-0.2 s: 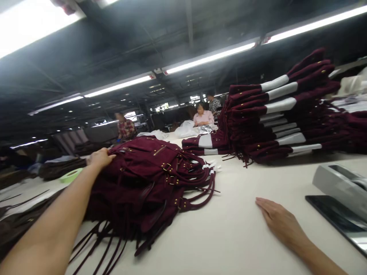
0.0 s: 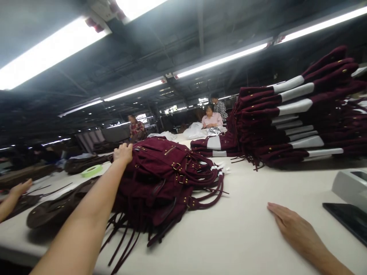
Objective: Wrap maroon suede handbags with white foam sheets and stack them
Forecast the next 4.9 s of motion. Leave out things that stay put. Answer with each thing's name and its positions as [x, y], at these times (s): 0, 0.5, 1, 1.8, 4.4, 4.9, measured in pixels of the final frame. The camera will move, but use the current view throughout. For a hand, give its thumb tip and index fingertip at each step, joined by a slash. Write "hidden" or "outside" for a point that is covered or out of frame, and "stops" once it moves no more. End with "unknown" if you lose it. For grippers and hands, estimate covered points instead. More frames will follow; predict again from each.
maroon suede handbag: [158, 156] [157, 156] [159, 171] [193, 249] [235, 236] [236, 242]
left hand: [135, 152]/[131, 146] [133, 153]/[131, 151] [152, 143]/[156, 144] outside [176, 222]/[172, 212] [185, 268]/[184, 233]
right hand: [276, 217]/[266, 208] [277, 214]/[268, 206] [277, 215]/[267, 207] [268, 246]/[265, 248] outside outside

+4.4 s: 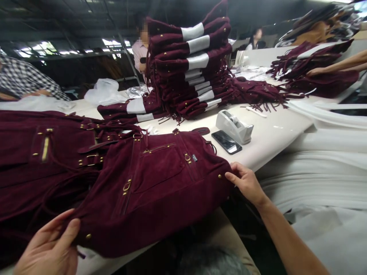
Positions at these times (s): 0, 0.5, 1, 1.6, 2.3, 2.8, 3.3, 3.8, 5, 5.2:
maroon suede handbag: [158, 183] [158, 187] [158, 182] [157, 177] [155, 168] [156, 165] [157, 162] [159, 157] [149, 165] [148, 163]
left hand: [85, 214]/[76, 207] [109, 243]/[103, 215] [98, 221]/[93, 216] [104, 192]/[96, 185] [113, 198]/[109, 196] [113, 196]/[108, 197] [122, 192]/[113, 188] [144, 182]/[142, 179] [139, 193]/[146, 185] [138, 192]/[145, 186]
right hand: [223, 173]/[227, 175] [217, 193]/[211, 167] [217, 183]/[217, 175] [168, 228]/[158, 182] [167, 204]/[165, 175] [167, 194]/[170, 178] [164, 181]/[168, 172] [170, 180]/[172, 169] [193, 170]/[188, 142] [201, 177]/[190, 147]

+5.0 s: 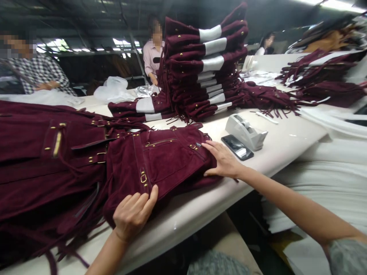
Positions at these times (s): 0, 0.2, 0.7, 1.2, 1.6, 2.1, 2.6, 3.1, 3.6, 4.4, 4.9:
maroon suede handbag: [161, 167] [161, 164] [160, 166] [160, 168] [162, 171] [167, 169] [167, 173] [163, 177] [168, 171] [168, 168] [165, 167]
left hand: [150, 195]/[158, 187] [149, 195]/[157, 188] [141, 198]/[153, 192] [149, 198]/[148, 184] [143, 203]/[154, 190] [133, 213]/[140, 201] [119, 233]/[128, 228] [119, 265]/[122, 244] unknown
right hand: [204, 174]/[201, 145] [213, 183]/[203, 150] [208, 161]/[200, 155] [210, 164]/[202, 153] [209, 175]/[197, 164] [207, 185]/[194, 182] [205, 185]/[187, 181] [198, 183]/[193, 177] [199, 181]/[195, 179] [224, 162]/[227, 165] [232, 164]/[228, 154]

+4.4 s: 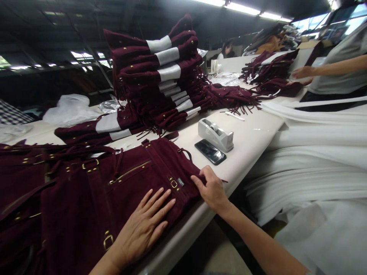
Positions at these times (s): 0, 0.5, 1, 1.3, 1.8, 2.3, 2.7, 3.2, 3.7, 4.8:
maroon suede handbag: [126, 202] [124, 200] [132, 216] [133, 211] [142, 206] [141, 211] [140, 215] [131, 201] [132, 192] [136, 197]
left hand: [163, 219]/[175, 202] [165, 221]/[176, 204] [159, 255]/[175, 235] [160, 250]/[175, 229] [167, 253]/[181, 233] [161, 250]/[179, 231] [160, 253]/[175, 231] [145, 206]/[148, 193] [176, 159]/[164, 152] [179, 164]/[172, 152]
right hand: [193, 176]/[198, 178] [204, 174]/[199, 164] [219, 208]/[208, 193] [213, 208]/[196, 189] [214, 215]/[215, 196] unknown

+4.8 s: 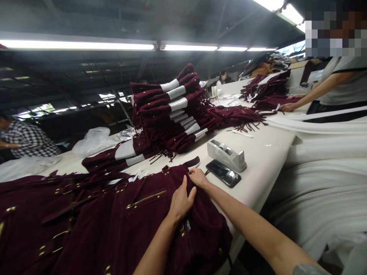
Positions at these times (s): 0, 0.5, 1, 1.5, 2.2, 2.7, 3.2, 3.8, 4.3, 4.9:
maroon suede handbag: [152, 228] [147, 231] [147, 231] [161, 240] [170, 259] outside outside outside outside outside
left hand: [193, 188]/[185, 175] [191, 188]/[192, 178] [198, 192]/[191, 179] [107, 236]/[94, 229] outside outside outside outside outside outside
right hand: [185, 174]/[188, 177] [186, 170]/[189, 175] [185, 173]/[186, 175] [189, 175]/[187, 176] [205, 184]/[209, 185] outside outside/[102, 252] outside outside outside

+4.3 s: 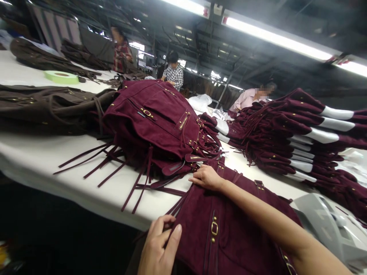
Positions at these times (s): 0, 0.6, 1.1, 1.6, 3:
maroon suede handbag: [241, 228] [242, 234] [239, 237] [227, 228] [214, 190]
left hand: [179, 228]/[183, 237] [176, 241]/[180, 254] [189, 238]/[179, 247] [192, 205]/[179, 206] [235, 226]/[246, 209]
right hand: [189, 181]/[198, 183] [189, 184]/[196, 185] [197, 164]/[200, 167] [203, 164]/[202, 159] [241, 243]/[234, 226]

